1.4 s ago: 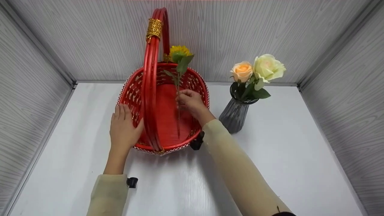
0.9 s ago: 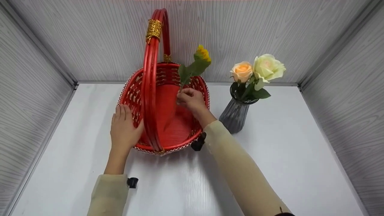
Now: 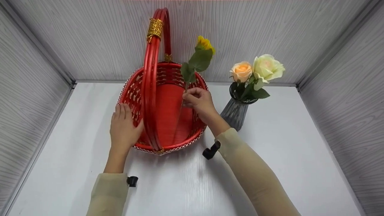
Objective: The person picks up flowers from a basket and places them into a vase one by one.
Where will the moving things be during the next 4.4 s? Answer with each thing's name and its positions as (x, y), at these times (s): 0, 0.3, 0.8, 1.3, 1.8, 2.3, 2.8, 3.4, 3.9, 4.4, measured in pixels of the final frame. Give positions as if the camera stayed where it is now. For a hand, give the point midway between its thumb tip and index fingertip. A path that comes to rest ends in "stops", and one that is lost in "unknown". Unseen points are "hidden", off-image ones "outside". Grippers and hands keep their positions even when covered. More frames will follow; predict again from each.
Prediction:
yellow sunflower with leafy stem: (193, 70) (197, 69) (202, 71) (207, 73) (215, 74) (218, 79) (220, 85) (237, 88) (244, 96) (300, 86)
right hand: (182, 92) (185, 91) (189, 94) (193, 96) (199, 100) (204, 108) (207, 117) (224, 120) (232, 125) (264, 101)

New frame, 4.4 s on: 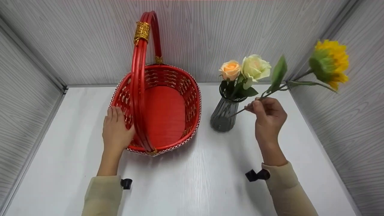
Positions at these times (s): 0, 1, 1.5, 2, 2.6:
yellow sunflower with leafy stem: (285, 83) (285, 78) (258, 69) (241, 64) (234, 73)
right hand: (252, 99) (254, 88) (239, 88) (232, 87) (236, 87)

